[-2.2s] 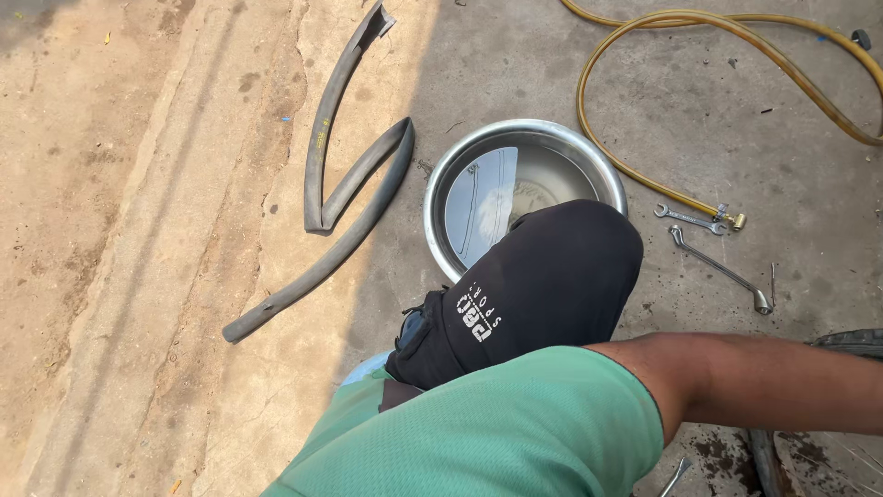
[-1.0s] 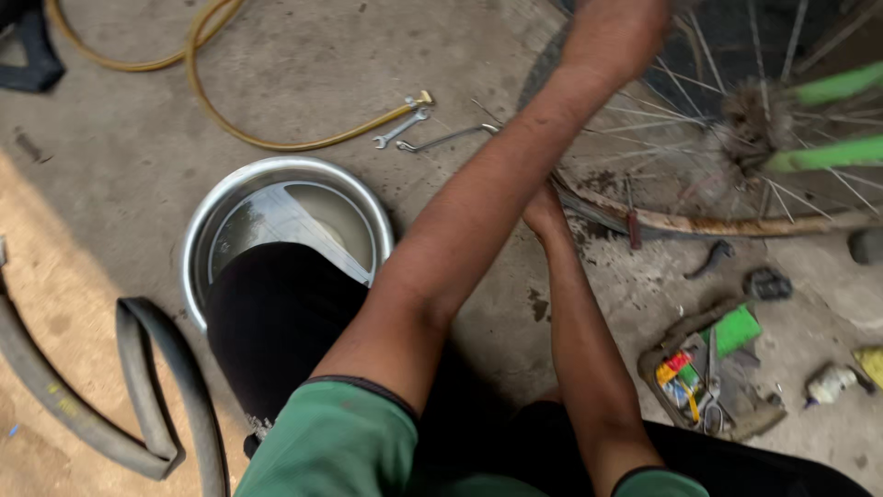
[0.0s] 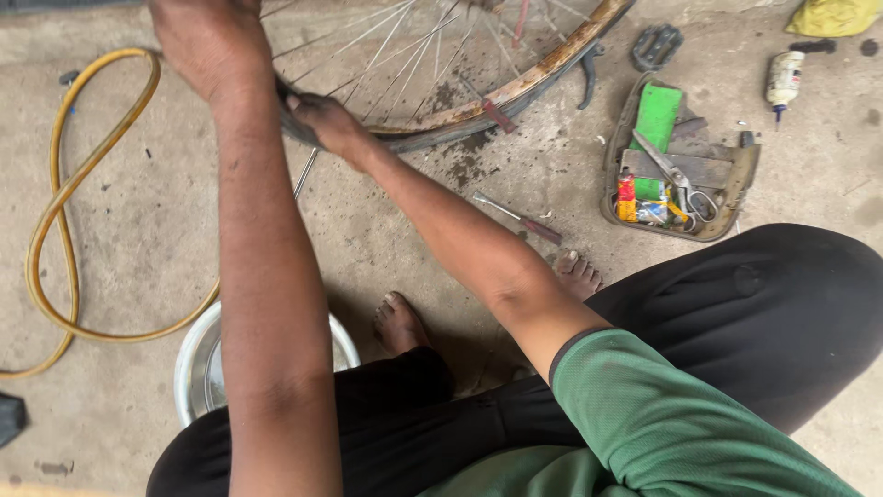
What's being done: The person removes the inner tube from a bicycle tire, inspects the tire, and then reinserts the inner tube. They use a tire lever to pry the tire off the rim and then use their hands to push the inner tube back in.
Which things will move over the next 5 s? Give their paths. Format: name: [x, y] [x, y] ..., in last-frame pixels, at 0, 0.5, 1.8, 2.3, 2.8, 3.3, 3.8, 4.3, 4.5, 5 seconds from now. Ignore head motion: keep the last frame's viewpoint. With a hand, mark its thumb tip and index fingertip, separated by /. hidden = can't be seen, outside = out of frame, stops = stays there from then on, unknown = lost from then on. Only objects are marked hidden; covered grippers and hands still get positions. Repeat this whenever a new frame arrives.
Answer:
bicycle front wheel with black tire: [441, 55] outside outside outside outside outside outside outside outside outside
left hand: outside [227, 30]/outside [242, 39]/outside [275, 52]/outside [284, 62]/[180, 5] [284, 64]/[178, 14] outside outside outside outside
right hand: [279, 94]/[275, 91] [296, 145]/[282, 106] outside outside outside outside outside [277, 109]/[274, 111] [270, 70]/[260, 80] outside

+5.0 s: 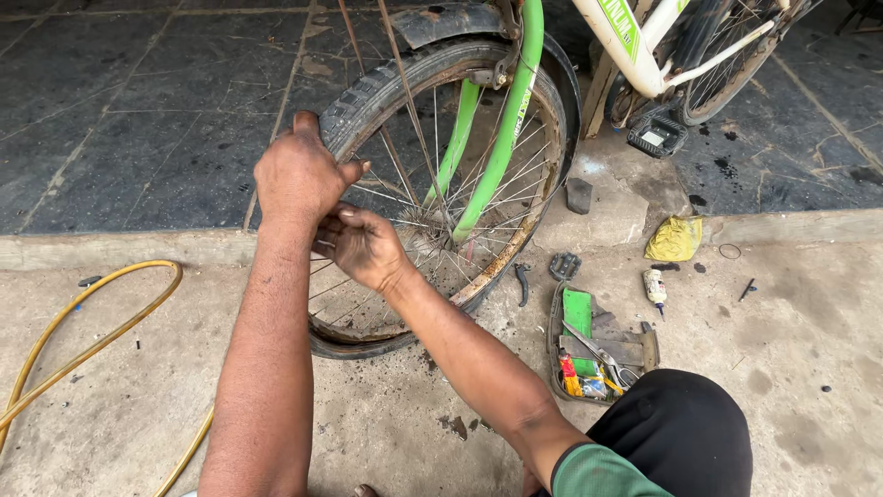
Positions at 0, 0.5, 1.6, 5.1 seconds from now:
left hand: [362, 173]/[307, 131] [366, 157]/[332, 88] [384, 124]/[347, 83] unknown
right hand: [337, 220]/[320, 218] [443, 135]/[438, 122] [415, 69]/[406, 83] [361, 371]/[345, 363]

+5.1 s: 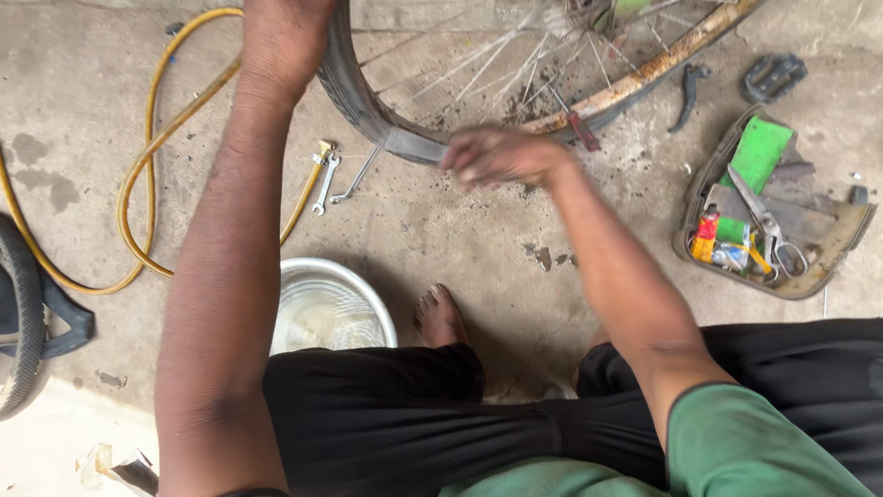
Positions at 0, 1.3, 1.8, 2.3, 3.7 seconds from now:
bicycle front wheel with black tire: hidden [552, 0] [545, 37] [541, 51] [505, 56]
flat screwdriver with dark red handle: hidden [355, 155] [390, 170] [482, 144] [424, 197]
right hand: [452, 179]/[435, 164] [334, 189]/[334, 175] [398, 193]/[391, 185] [501, 147]/[505, 145] [395, 206]/[403, 217]

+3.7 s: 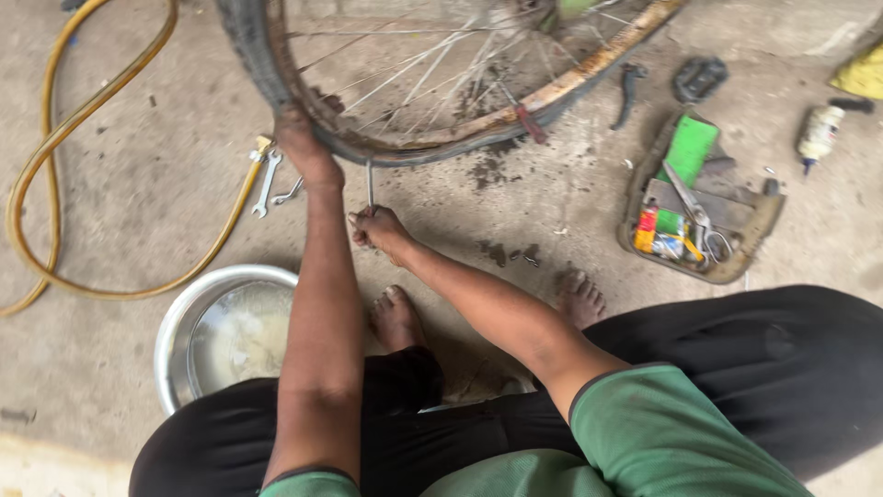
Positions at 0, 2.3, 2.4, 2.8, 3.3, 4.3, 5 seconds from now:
bicycle front wheel with black tire: [448, 48] [447, 80] [451, 77] [462, 70] [481, 57] [498, 24] [482, 54]
flat screwdriver with dark red handle: [370, 197] [456, 129] [445, 152] [428, 192] [426, 218] [378, 161] [410, 175]
left hand: [284, 99]/[309, 81] [256, 13]/[249, 26] unknown
right hand: [339, 206]/[348, 217] [487, 132]/[484, 126] [473, 177]/[477, 170] [394, 202]/[392, 202] [447, 220]/[439, 224] [383, 182]/[370, 177] [411, 192]/[419, 198]

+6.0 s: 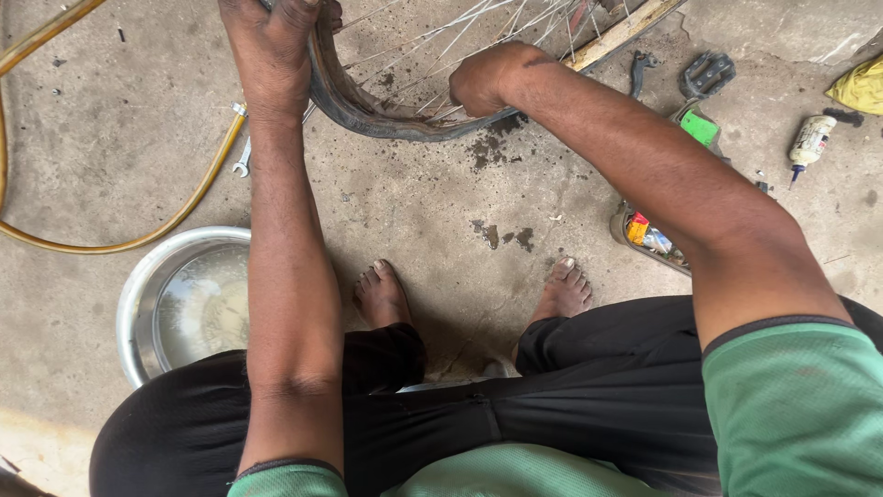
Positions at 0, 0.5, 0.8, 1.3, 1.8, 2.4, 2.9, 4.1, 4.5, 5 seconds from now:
bicycle front wheel with black tire: [476, 41] [459, 53] [462, 54] [476, 53] [486, 28] [495, 16] [503, 22] [497, 19] [500, 22] [492, 24]
flat screwdriver with dark red handle: [453, 110] [452, 111] [457, 110] [448, 129] [440, 143] [413, 95] [377, 167] [392, 196] [455, 105] [447, 105]
left hand: outside outside/[302, 8] outside/[310, 11] outside/[309, 13] outside outside outside [324, 49]/[329, 53] [328, 50]/[330, 37] [333, 49]/[326, 39]
right hand: [482, 104]/[475, 102] [483, 105]/[470, 107] [485, 106]/[474, 106] [486, 127]/[489, 135] [433, 165]/[433, 151] [434, 95]/[418, 86] [347, 165]/[346, 173] [391, 210]/[384, 196] [478, 107]/[489, 109] [471, 101]/[472, 101]

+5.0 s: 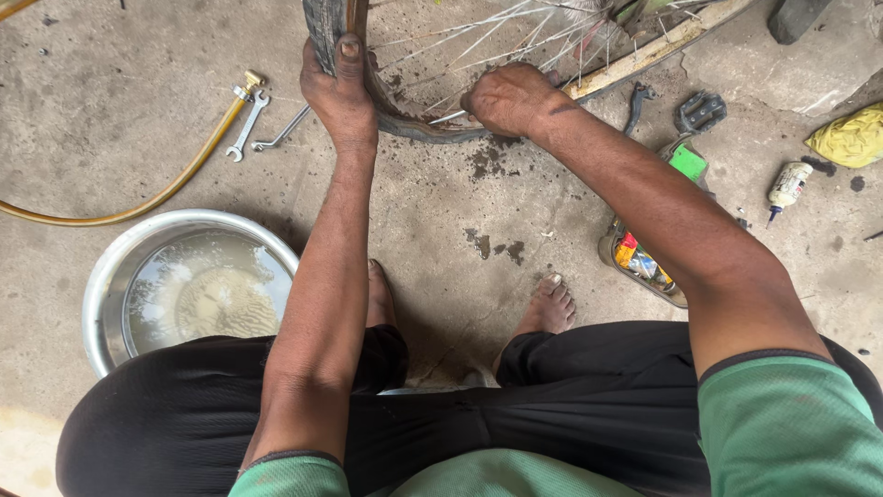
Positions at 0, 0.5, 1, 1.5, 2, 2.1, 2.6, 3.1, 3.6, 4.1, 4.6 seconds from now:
bicycle front wheel with black tire: [510, 41] [528, 46] [532, 34] [592, 9] [597, 1] outside outside outside outside outside [584, 2]
flat screwdriver with dark red handle: [455, 115] [453, 149] [424, 164] [376, 130] [443, 220] stops
left hand: [352, 45]/[342, 34] [369, 44]/[347, 26] [350, 63]/[326, 37] outside outside outside outside [384, 13]/outside [370, 10]/outside [341, 25]/outside [373, 26]/[380, 11]
right hand: [478, 113]/[478, 113] [438, 152]/[449, 156] [406, 170]/[406, 168] [325, 145]/[320, 143] [389, 117]/[407, 83] [384, 98]/[409, 54] [357, 73]/[378, 58] [360, 88]/[378, 41] [351, 97]/[369, 30] [344, 94]/[402, 17] [341, 87]/[384, 25]

